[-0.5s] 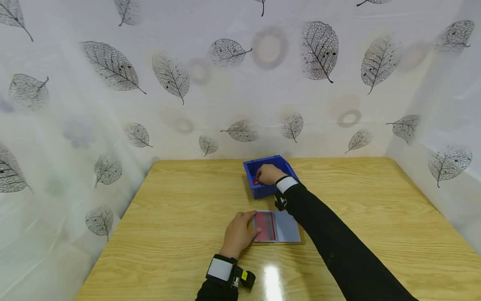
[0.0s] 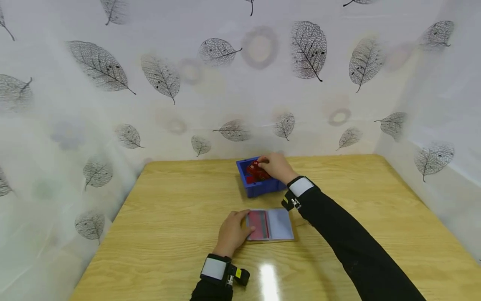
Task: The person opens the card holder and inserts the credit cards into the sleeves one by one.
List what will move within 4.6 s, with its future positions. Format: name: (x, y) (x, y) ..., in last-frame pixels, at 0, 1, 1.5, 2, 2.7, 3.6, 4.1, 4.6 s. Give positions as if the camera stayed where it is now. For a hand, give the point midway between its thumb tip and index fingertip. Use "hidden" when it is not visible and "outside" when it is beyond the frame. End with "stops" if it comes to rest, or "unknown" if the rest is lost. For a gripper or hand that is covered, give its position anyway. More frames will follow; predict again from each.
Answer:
red VIP card: (256, 170) (260, 212) (265, 222) (267, 222) (276, 222) stops
left hand: (252, 220) (255, 210) (259, 219) (261, 218) (271, 219) (261, 217) (257, 221) (257, 221)
right hand: (257, 164) (275, 207) (281, 225) (282, 225) (280, 224) stops

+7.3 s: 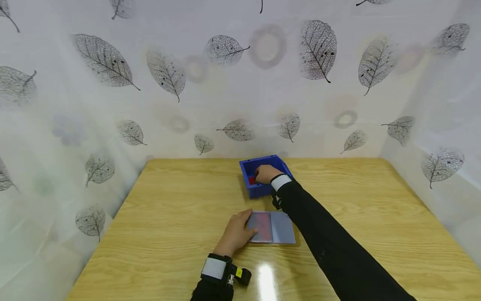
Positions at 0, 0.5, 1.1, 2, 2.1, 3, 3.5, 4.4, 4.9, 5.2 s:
red card with black stripe: hidden hidden (253, 182) (279, 188) (278, 198) (283, 230) (276, 223) (270, 225) (263, 224) (262, 225)
right hand: (254, 179) (255, 181) (255, 180) (272, 174) (275, 190) (280, 224) (274, 216) (269, 212) (261, 216) (261, 218)

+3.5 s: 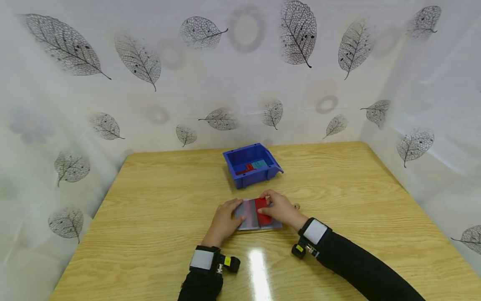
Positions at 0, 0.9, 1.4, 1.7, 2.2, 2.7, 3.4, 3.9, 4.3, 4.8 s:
red card with black stripe: (262, 212) (256, 214) (249, 214) stops
red VIP card: hidden hidden hidden hidden hidden hidden hidden (239, 173) (249, 160) (263, 188)
left hand: (243, 209) (243, 208) (243, 208) (243, 208) (243, 209) (242, 210) (243, 209) (243, 209) (243, 209) (245, 199)
right hand: (260, 204) (254, 201) (247, 205) (247, 208) (245, 175) (240, 169) (240, 174) (238, 173) (247, 153) (267, 176)

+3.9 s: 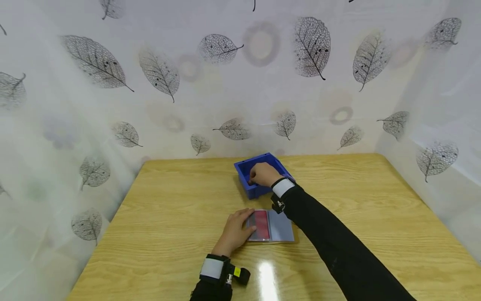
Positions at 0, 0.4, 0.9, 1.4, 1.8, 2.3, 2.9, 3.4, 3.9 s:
red VIP card: (252, 181) (262, 169) (275, 198) (263, 213) (263, 221) (267, 222) (268, 223) (273, 223) (277, 222)
left hand: (254, 219) (255, 218) (257, 208) (257, 213) (256, 217) (260, 218) (260, 218) (266, 218) (272, 221)
right hand: (250, 182) (260, 162) (279, 186) (278, 206) (283, 224) stops

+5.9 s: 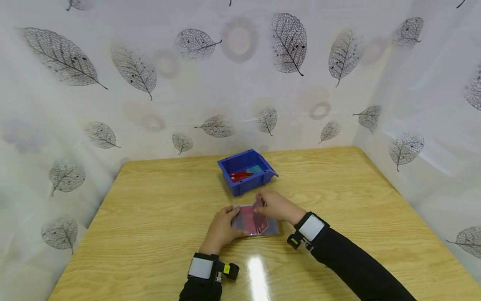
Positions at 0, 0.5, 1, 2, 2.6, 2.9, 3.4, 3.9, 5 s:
red VIP card: (260, 217) (252, 219) (245, 221) (245, 221) (245, 221) (245, 221) (245, 221) (245, 221) hidden
red VIP card: (239, 176) (239, 176) (239, 176) (232, 176) (233, 173) (241, 160) (266, 207) (266, 211) (247, 220)
left hand: (243, 220) (237, 211) stops
right hand: (255, 207) (243, 226) (232, 196) (235, 181) (236, 171) (242, 155) (269, 201) (272, 207) (254, 212)

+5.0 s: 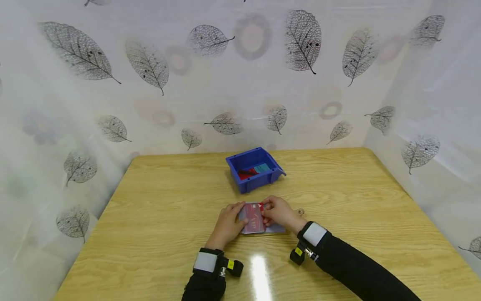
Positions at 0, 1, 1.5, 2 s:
yellow card holder with clear sleeves: (261, 219) (262, 218) (273, 218) (280, 216)
left hand: (246, 210) (234, 206) (253, 200) (280, 215)
right hand: (262, 210) (293, 209) (290, 208) (285, 210)

